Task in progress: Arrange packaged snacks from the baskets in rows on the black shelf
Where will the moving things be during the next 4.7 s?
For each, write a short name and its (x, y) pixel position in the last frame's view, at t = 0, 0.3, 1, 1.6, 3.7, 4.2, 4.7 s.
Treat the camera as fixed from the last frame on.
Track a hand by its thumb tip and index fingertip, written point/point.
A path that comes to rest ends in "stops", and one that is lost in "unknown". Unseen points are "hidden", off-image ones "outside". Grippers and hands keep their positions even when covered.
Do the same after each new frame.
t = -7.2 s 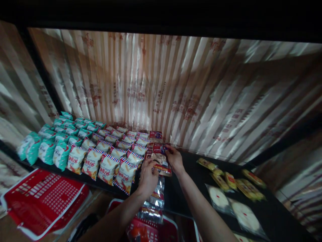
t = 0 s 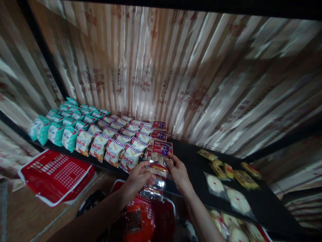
red and silver snack pouch: (159, 159) (159, 157) (155, 156) (154, 155) (157, 155) stops
right hand: (166, 158)/(167, 152) (165, 159)/(165, 153) (161, 158)/(159, 153) (158, 156)/(158, 150) (137, 235)/(133, 234) (137, 237)/(133, 234) outside/(148, 214)

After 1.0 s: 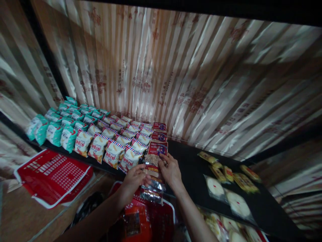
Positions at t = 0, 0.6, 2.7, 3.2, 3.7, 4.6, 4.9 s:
red and silver snack pouch: hidden hidden (127, 229) (129, 230) (128, 235) (164, 204) (176, 175)
right hand: (161, 160)/(159, 155) (158, 158)/(158, 152) (136, 239)/(132, 237) (136, 241)/(132, 238) outside/(148, 217) (175, 219)/(171, 210) (185, 178)/(184, 176)

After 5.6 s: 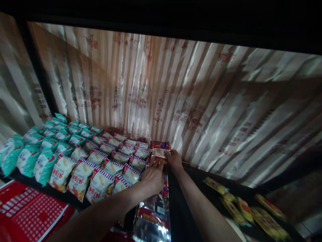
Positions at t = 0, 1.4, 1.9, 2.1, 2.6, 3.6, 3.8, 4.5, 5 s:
left hand: (163, 177)/(165, 163) (164, 170)/(164, 166) (164, 168)/(163, 165) (163, 167)/(162, 164) (162, 167)/(160, 162) (159, 165)/(156, 162) stops
right hand: (166, 150)/(168, 151) (164, 153)/(164, 153) (163, 153)/(164, 151) (163, 153)/(164, 152) (163, 153)/(164, 152) (158, 153)/(155, 152) (156, 153)/(154, 154) (156, 153)/(154, 151) (156, 153)/(153, 151)

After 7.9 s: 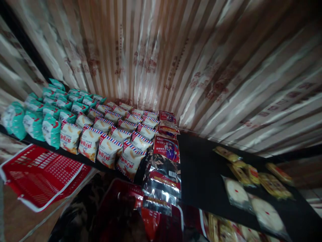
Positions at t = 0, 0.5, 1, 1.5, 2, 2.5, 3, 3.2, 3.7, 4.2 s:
red and silver snack pouch: hidden hidden outside outside outside (212, 234) (183, 141) (174, 135) (173, 128) (169, 130)

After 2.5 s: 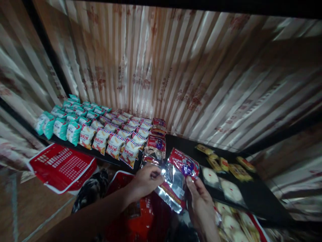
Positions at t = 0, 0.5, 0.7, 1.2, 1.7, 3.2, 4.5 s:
red and silver snack pouch: (177, 178) (166, 135) (162, 133) (162, 129) stops
left hand: (163, 176)/(163, 176) (163, 143)/(162, 137) (160, 137)/(160, 133) (159, 136)/(163, 135) (160, 137)/(164, 136) (159, 127)/(156, 125) (158, 127)/(156, 123)
right hand: (187, 177)/(185, 174) (170, 130)/(171, 127) (168, 128)/(171, 122) (168, 125)/(167, 123) (166, 130)/(164, 129) (167, 126)/(164, 126) (167, 128)/(169, 126)

